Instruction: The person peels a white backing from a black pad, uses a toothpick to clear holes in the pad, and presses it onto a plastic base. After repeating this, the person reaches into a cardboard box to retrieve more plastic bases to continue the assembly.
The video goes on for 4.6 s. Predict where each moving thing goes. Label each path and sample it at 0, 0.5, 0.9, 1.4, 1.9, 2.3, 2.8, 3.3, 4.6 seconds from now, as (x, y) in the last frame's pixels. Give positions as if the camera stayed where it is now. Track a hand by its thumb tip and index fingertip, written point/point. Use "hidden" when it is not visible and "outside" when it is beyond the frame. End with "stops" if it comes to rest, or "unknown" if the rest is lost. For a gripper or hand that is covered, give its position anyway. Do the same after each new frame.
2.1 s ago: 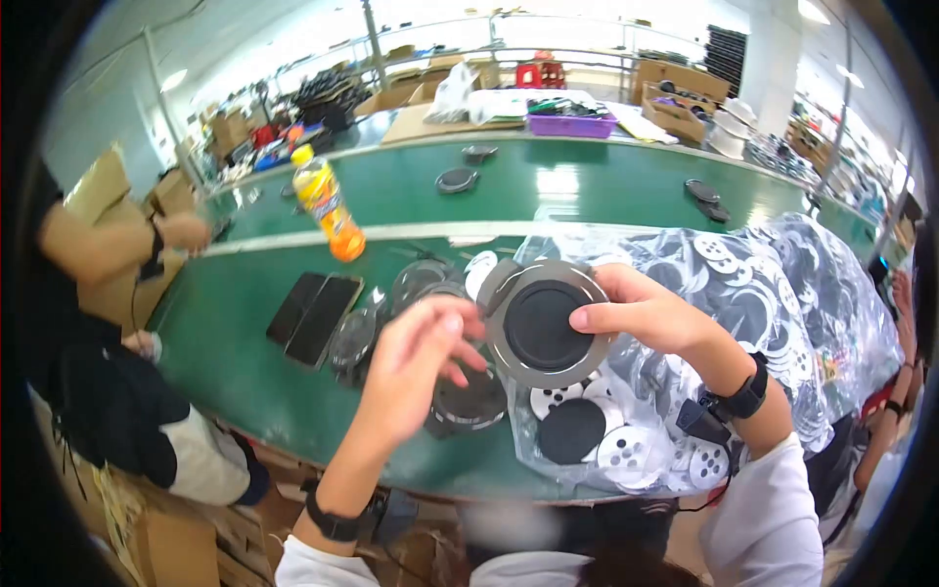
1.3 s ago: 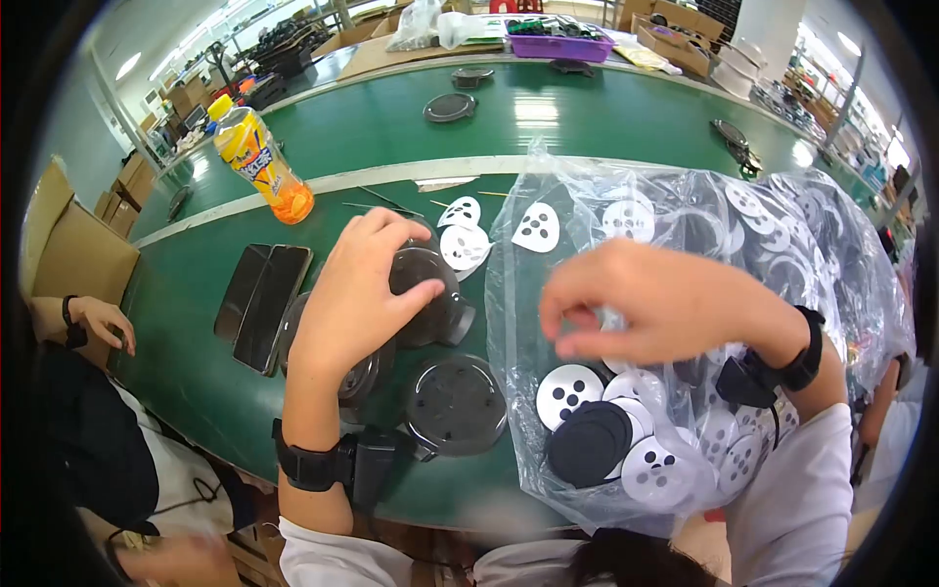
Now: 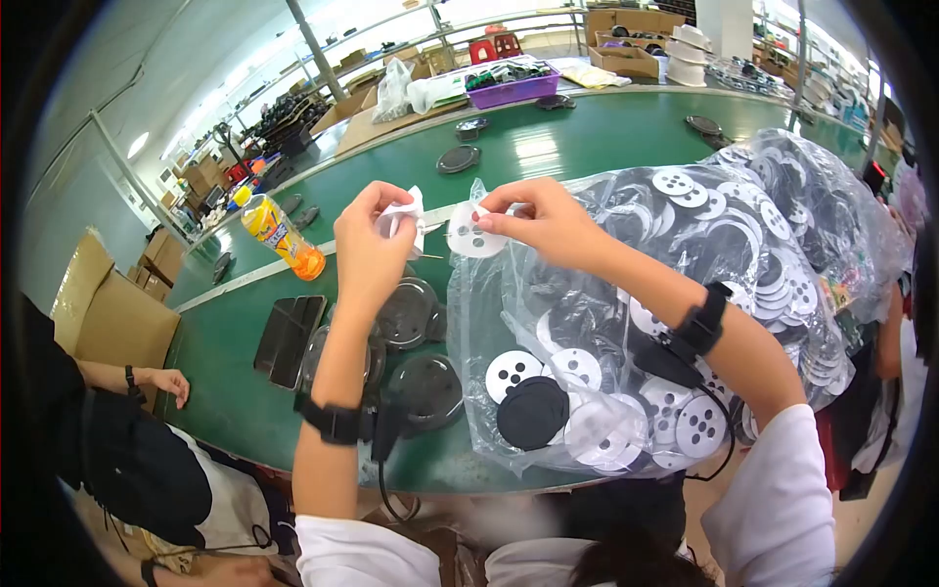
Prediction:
white paper backing with holes: (474, 230) (401, 561) hidden hidden hidden hidden hidden hidden hidden
bunch of white paper backings: (403, 222) (419, 558) outside hidden hidden hidden hidden hidden hidden
cardboard box with clear plastic wrap: hidden hidden (413, 493) (413, 493) (413, 493) (418, 491) (422, 490) (434, 488) (416, 448)
left hand: (417, 230)/(418, 219) (424, 541)/(424, 522) outside/(362, 582) (354, 549)/(352, 549) (407, 463)/(399, 440) (486, 444)/(481, 438) (483, 485)/(473, 481) (450, 473)/(448, 470) (462, 435)/(452, 422)
right hand: (481, 234)/(480, 227) (432, 558)/(440, 529) outside (556, 498)/(559, 492) (636, 455)/(637, 448) (698, 467)/(705, 463) (738, 425)/(744, 407) (734, 424)/(738, 413) (719, 418)/(717, 416)

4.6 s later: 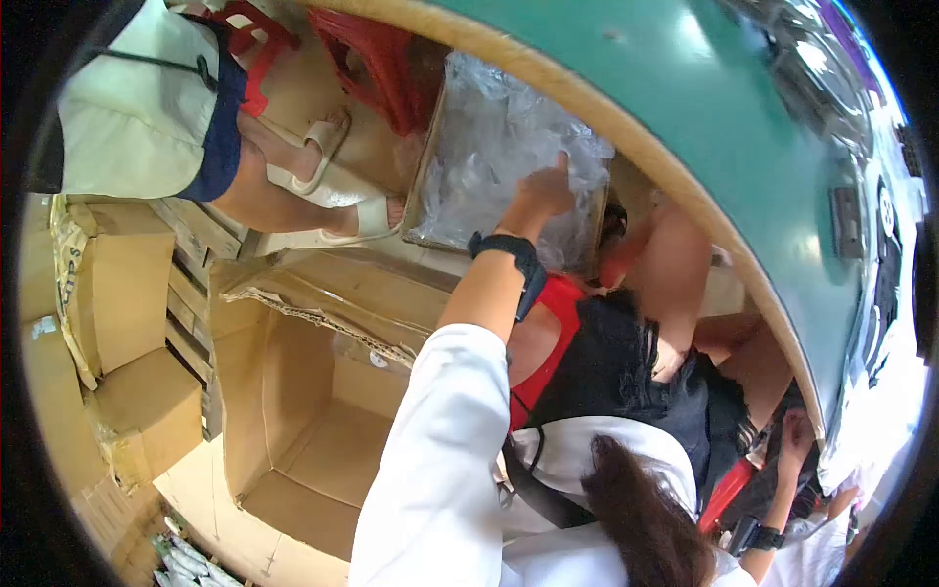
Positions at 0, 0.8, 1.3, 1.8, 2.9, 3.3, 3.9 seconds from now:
left hand: (562, 191)/(556, 165) (500, 213)/(479, 188) (518, 214)/(509, 178) (510, 217)/(506, 178) (886, 298)/(889, 279) unknown
right hand: (791, 421)/(791, 417) (763, 441)/(776, 426) (774, 445)/(782, 436) (772, 461)/(776, 452) unknown

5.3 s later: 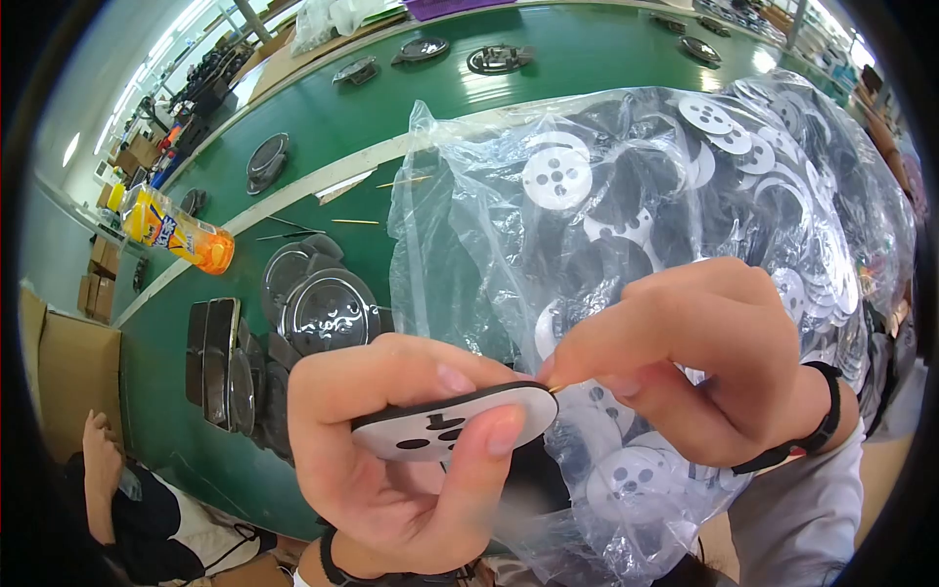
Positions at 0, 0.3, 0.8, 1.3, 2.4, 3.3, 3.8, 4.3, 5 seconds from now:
wooden toothpick: (556, 387) (563, 389) (573, 380) (610, 321) hidden hidden hidden hidden (375, 327)
round black pad: (455, 415) (460, 414) (504, 408) (527, 358) (293, 253) (243, 263) (241, 260) (339, 341) (348, 408)
white paper backing with holes: (455, 423) (457, 423) (488, 421) (521, 365) (312, 255) (332, 283) (344, 264) stops
left hand: (515, 414)/(406, 356) (522, 414)/(404, 364) (562, 420)/(503, 375) (521, 371)/(497, 324) (290, 272)/(297, 248) (197, 261)/(226, 235) (187, 257)/(214, 231) (254, 284)/(355, 255) (220, 380)/(338, 298)
right hand: (617, 358)/(574, 367) (619, 364)/(583, 366) (621, 367)/(621, 353) (579, 357)/(633, 311) (353, 233)/(368, 218) (380, 264)/(397, 245) (333, 161)/(396, 167) (322, 265)/(342, 326) (384, 412)/(325, 353)

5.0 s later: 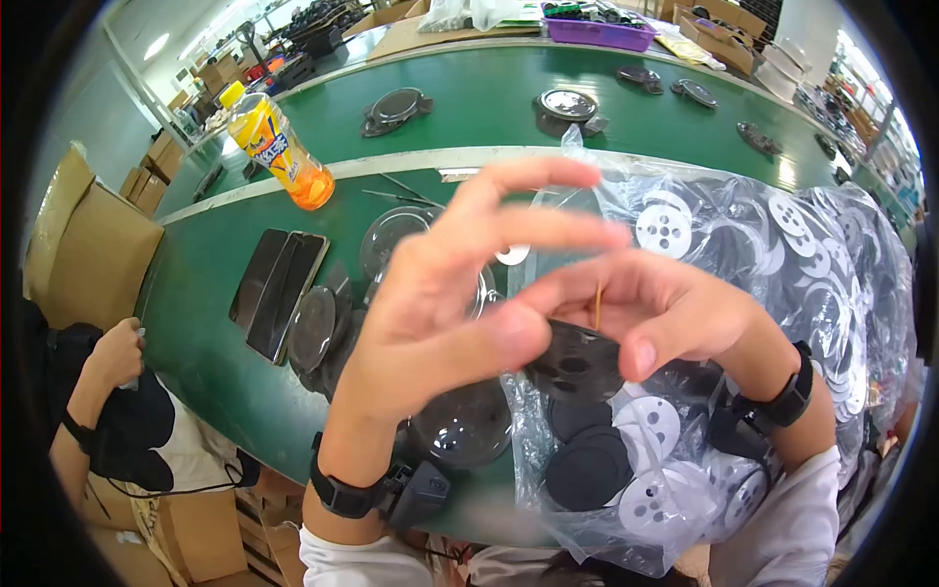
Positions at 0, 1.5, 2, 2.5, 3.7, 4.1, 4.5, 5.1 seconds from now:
wooden toothpick: (597, 305) (612, 216) (612, 222) (610, 246) hidden hidden (640, 217) (677, 194)
round black pad: (575, 361) (569, 231) (540, 239) (507, 268) (484, 259) (501, 270) (519, 275) (547, 245)
translucent gray plastic base: hidden (496, 263) (491, 269) (487, 286) (498, 290) (499, 283) (512, 277) (544, 239)
left hand: (524, 308)/(589, 275) (473, 212)/(504, 190) (432, 189)/(518, 183) (430, 204)/(523, 207) (429, 210)/(533, 214) (530, 295)/(542, 230) (532, 319)/(547, 211) (545, 287)/(537, 223)
right hand: (612, 367)/(509, 316) (602, 231)/(548, 228) (580, 251)/(559, 246) (562, 281)/(560, 258) (525, 355)/(528, 242) (538, 367)/(532, 242) (559, 307)/(556, 172) (609, 208)/(606, 211)

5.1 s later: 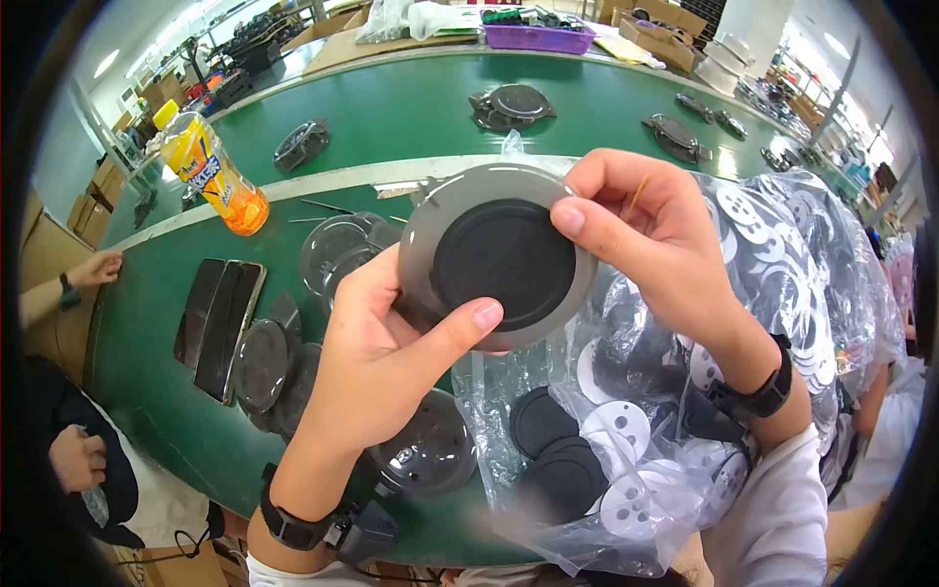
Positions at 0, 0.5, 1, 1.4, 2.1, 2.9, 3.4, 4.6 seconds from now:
wooden toothpick: (637, 195) hidden hidden hidden (541, 319) (537, 308) (535, 301) (529, 308)
round black pad: (503, 264) (441, 117) (457, 97) stops
translucent gray plastic base: (497, 257) (442, 117) (458, 99) stops
round black pad: (541, 421) (541, 421) (539, 427) (496, 342) (435, 288) (441, 289) (451, 296) (447, 296)
white paper backing with holes: hidden hidden hidden (495, 343) (434, 291) (440, 292) (450, 299) (445, 300)
left hand: (500, 307)/(483, 237) (283, 209)/(285, 208) (397, 275)/(382, 261) (500, 321)/(498, 269) (428, 282)/(406, 234) (424, 278)/(403, 238) (450, 292)/(424, 251) (459, 294)/(427, 255)
right hand: (564, 216)/(560, 219) (481, 88)/(496, 106) (555, 395)/(550, 387) (558, 339)/(540, 292) (563, 308)/(553, 293) (558, 304)/(550, 295) (562, 297)/(556, 291) (564, 298)/(554, 295)

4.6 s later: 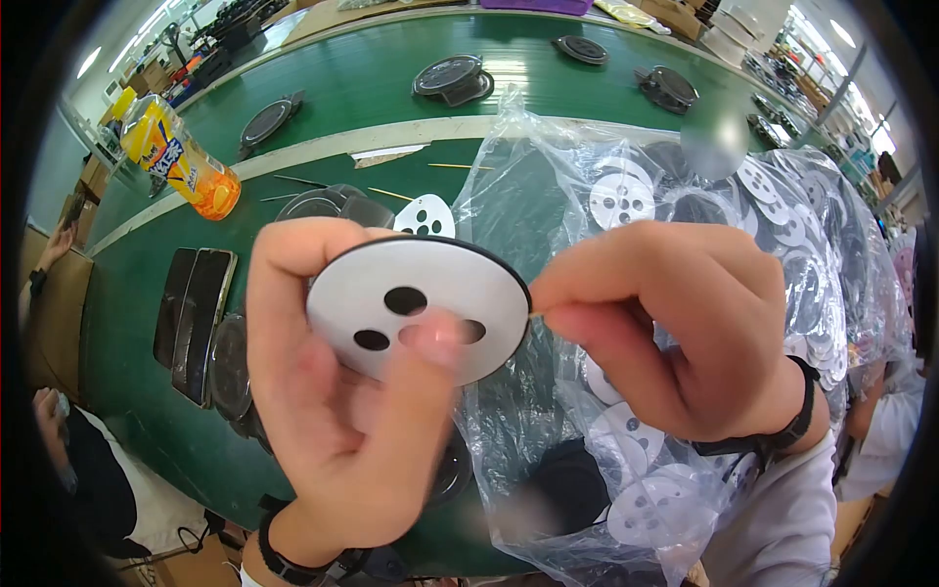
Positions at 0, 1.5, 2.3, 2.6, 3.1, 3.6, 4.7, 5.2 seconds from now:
wooden toothpick: (536, 314) hidden hidden (563, 313) (566, 306) (603, 388) hidden (424, 167)
round black pad: (420, 310) (529, 290) (500, 345) (500, 357) (499, 355) (495, 338) (283, 202) (295, 209)
white paper backing with holes: (418, 313) (523, 309) (501, 344) (498, 359) (497, 358) (493, 339) (560, 75) (453, 297)
left hand: (437, 306)/(392, 247) (462, 341)/(518, 300) (500, 353)/(509, 320) (499, 365)/(496, 326) (495, 363)/(511, 327) (489, 349)/(494, 315) (209, 189)/(245, 183) (218, 195)/(258, 186)
right hand: (583, 300)/(572, 298) (569, 309)/(599, 312) (613, 303)/(598, 271) (617, 280)/(612, 272) (606, 294)/(622, 307) (535, 373)/(571, 306) (589, 73)/(596, 68) (462, 161)/(456, 150)

